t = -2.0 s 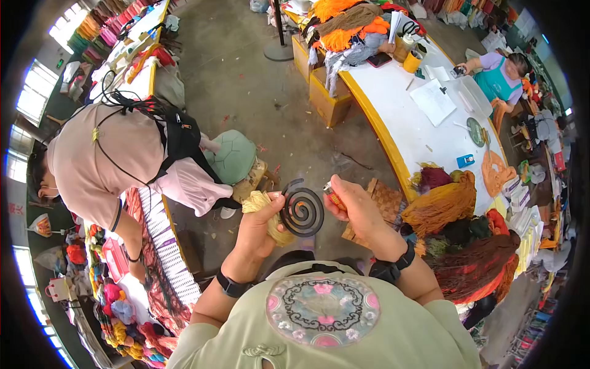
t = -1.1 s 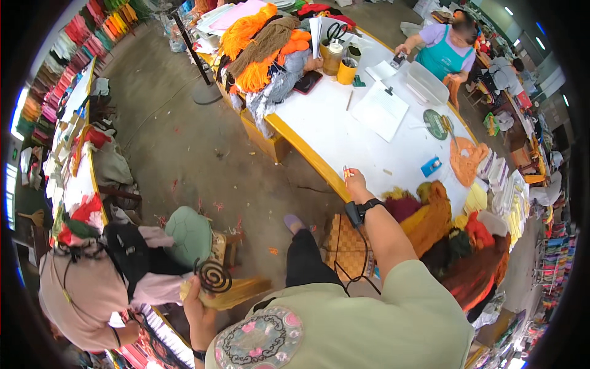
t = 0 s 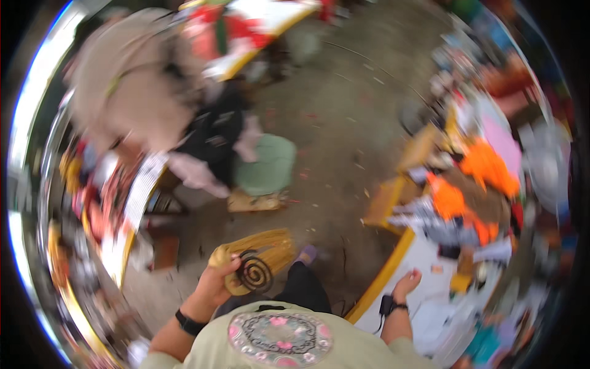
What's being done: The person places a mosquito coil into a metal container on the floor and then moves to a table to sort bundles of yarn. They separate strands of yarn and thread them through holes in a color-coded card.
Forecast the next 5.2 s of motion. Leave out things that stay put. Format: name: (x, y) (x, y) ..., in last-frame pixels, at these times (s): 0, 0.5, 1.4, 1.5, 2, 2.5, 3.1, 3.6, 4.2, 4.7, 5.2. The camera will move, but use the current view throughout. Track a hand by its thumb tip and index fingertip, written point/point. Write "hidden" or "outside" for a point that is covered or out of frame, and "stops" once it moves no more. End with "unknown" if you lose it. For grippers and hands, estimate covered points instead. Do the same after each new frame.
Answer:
black spiral mosquito coil: (254, 273) (113, 343) (90, 341) (85, 333) (58, 278) (46, 224) (53, 148) (75, 100) (105, 57) (131, 46) (159, 77)
large golden yarn bundle: (255, 253) (144, 318) (120, 346) (113, 342) (77, 290) (59, 232) (59, 156) (78, 108) (114, 63) (141, 54) (155, 58)
left hand: (235, 260)/(235, 253) (145, 326)/(145, 323) (117, 349)/(117, 349) (110, 342)/(110, 341) (74, 288)/(74, 286) (55, 232)/(55, 231) (58, 151)/(58, 150) (80, 102)/(81, 101) (114, 63)/(116, 63) (139, 54)/(140, 55) (154, 57)/(155, 59)
right hand: (411, 272)/(414, 271) (299, 229)/(300, 229) (103, 291)/(104, 289) (100, 284)/(102, 282) (99, 252)/(102, 250) (73, 200)/(74, 199) (83, 161)/(84, 161) (94, 122)/(95, 122) (113, 74)/(115, 73) (134, 65)/(135, 65) (164, 97)/(164, 98)

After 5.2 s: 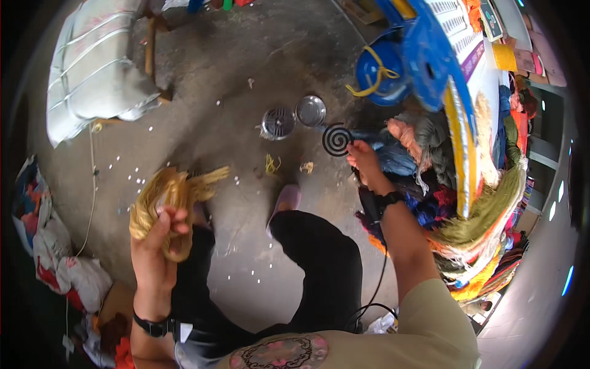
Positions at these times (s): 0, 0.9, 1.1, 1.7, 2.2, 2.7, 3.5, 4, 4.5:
black spiral mosquito coil: (337, 140) (314, 115) (314, 115) (316, 119) (316, 119) (316, 119) (316, 119) hidden hidden
large golden yarn bundle: (168, 203) (200, 170) (205, 164) (205, 161) (212, 158) (212, 163) (200, 169) (204, 165) (207, 164)
slotted round metal lid: (277, 123) (277, 123) (277, 123) (277, 123) (277, 123) (277, 123) (276, 123) (314, 118) (312, 116)
left hand: (163, 214)/(169, 207) (172, 180)/(172, 174) (180, 170)/(178, 164) (180, 161)/(180, 158) (192, 158)/(194, 154) (196, 160)/(198, 155) (181, 171)/(182, 167) (185, 164)/(187, 162) (192, 162)/(192, 160)
right hand: (348, 146)/(347, 147) (316, 117)/(317, 117) (316, 119)/(316, 118) (326, 125)/(330, 120) (344, 154)/(346, 155) (439, 191)/(446, 191) (278, 127)/(281, 115) (316, 122)/(318, 117) (314, 116)/(318, 109)

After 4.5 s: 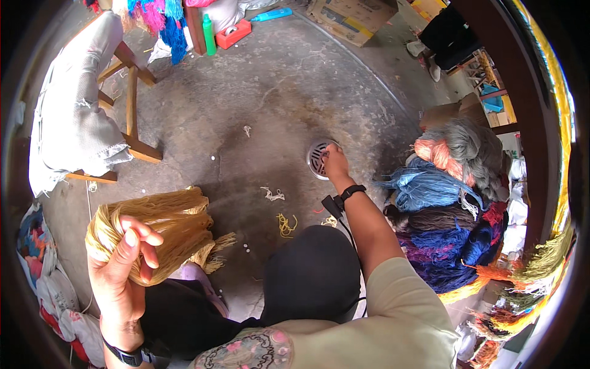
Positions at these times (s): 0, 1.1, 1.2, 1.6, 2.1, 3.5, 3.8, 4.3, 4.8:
large golden yarn bundle: (157, 232) (153, 230) (152, 232) (154, 232) (156, 233) (171, 236) (174, 238) (179, 241) (185, 229)
slotted round metal lid: (324, 159) (325, 159) (326, 157) (326, 156) (325, 157) (335, 132) (337, 131) (337, 111) (336, 103)
round metal container: (324, 160) (324, 160) (326, 159) (326, 158) (325, 159) (335, 134) (337, 134) (336, 114) (336, 106)
right hand: (326, 159)/(328, 149) (317, 166)/(327, 149) (317, 164)/(330, 143) (313, 173)/(326, 143) (313, 171)/(332, 143) (318, 141)/(316, 142) (329, 145)/(332, 144) (328, 127)/(334, 125) (309, 141)/(317, 136)

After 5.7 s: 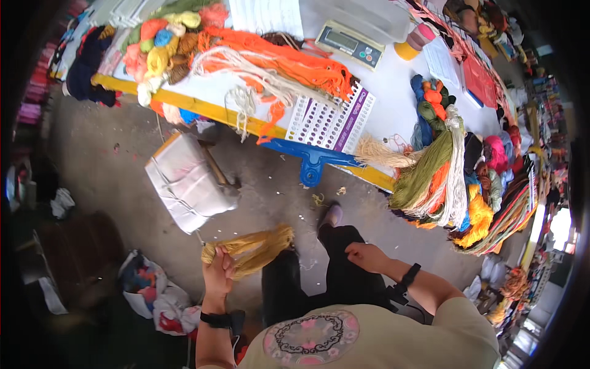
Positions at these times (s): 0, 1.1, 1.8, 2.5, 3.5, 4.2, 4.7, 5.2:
large golden yarn bundle: (247, 251) (231, 81) (208, 80) (234, 56) (182, 81) (232, 105) (171, 106) (179, 115)
wooden stool with white cushion: (190, 181) (194, 196) (179, 160) hidden hidden hidden hidden hidden
thin bunch of golden yarn strands: hidden hidden hidden hidden hidden hidden (407, 161) (381, 164)
left hand: (217, 247)/(224, 253) (271, 56)/(263, 63) (271, 49)/(263, 52) (263, 60)/(257, 67) (184, 68)/(196, 73) (292, 139)/(319, 109) (124, 88)/(132, 83) (237, 103)/(248, 97)
right hand: (350, 258)/(348, 251) (235, 246)/(237, 247) (213, 220)/(213, 222) (287, 237)/(287, 235) (367, 211)/(366, 212) (286, 116)/(282, 111) (499, 186)/(494, 186) (409, 128)/(408, 121)

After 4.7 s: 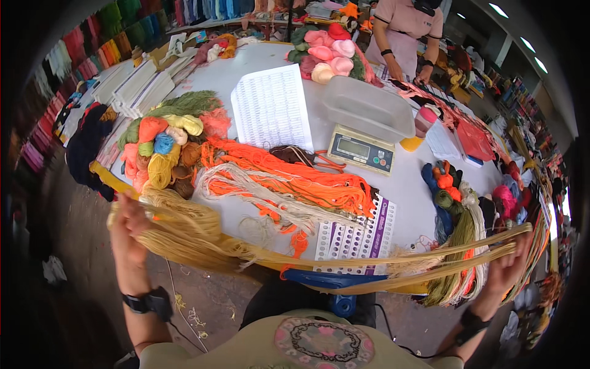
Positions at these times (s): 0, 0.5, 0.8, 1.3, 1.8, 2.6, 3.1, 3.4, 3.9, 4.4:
large golden yarn bundle: (175, 231) (186, 244) (230, 216) (290, 258) (230, 234) (281, 228) (282, 228) (291, 226) (291, 226) (263, 223)
thin bunch of golden yarn strands: (442, 258) (419, 271) (411, 267) (407, 266) (425, 260) (408, 248) (409, 249) (410, 248) (409, 248) (318, 221)
left hand: (119, 197)/(128, 195) (255, 235)/(266, 225) (257, 194)/(257, 183) (341, 276)/(339, 263) (236, 209)/(256, 205) (323, 227)/(320, 230) (318, 224)/(316, 232) (322, 226)/(319, 234) (321, 224)/(316, 240) (295, 211)/(293, 225)
right hand: (530, 238)/(528, 241) (441, 226)/(438, 219) (365, 254)/(364, 258) (348, 270)/(346, 268) (470, 214)/(466, 211) (334, 225)/(333, 223) stops

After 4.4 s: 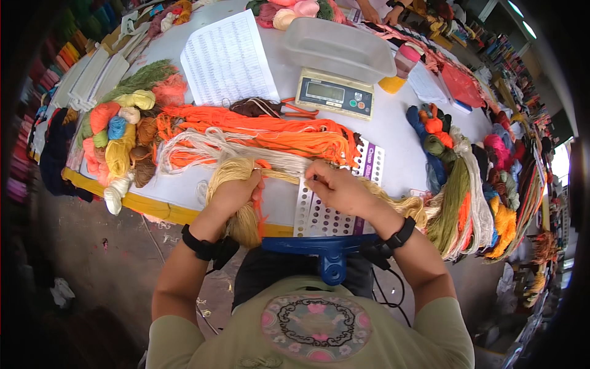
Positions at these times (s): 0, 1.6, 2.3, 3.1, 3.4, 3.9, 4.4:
large golden yarn bundle: (233, 189) (248, 194) (233, 190) (217, 240) (186, 230) (175, 209) (270, 186)
thin bunch of golden yarn strands: (295, 179) (227, 166) (228, 167) (224, 171) stops
thin bunch of golden yarn strands: hidden hidden hidden (262, 207) (388, 205) (400, 217) (418, 216)
left hand: (267, 171)/(267, 187) (297, 187)/(293, 177) (259, 182)/(258, 186) (158, 220)/(234, 261) (131, 179)/(142, 183) (192, 163)/(214, 150) (315, 186)/(309, 186)
right hand: (311, 184)/(313, 177) (306, 188)/(313, 178) (310, 176)/(311, 173) (267, 210)/(262, 204) (497, 171)/(487, 148) (387, 181)/(378, 174) (331, 179)/(332, 181)

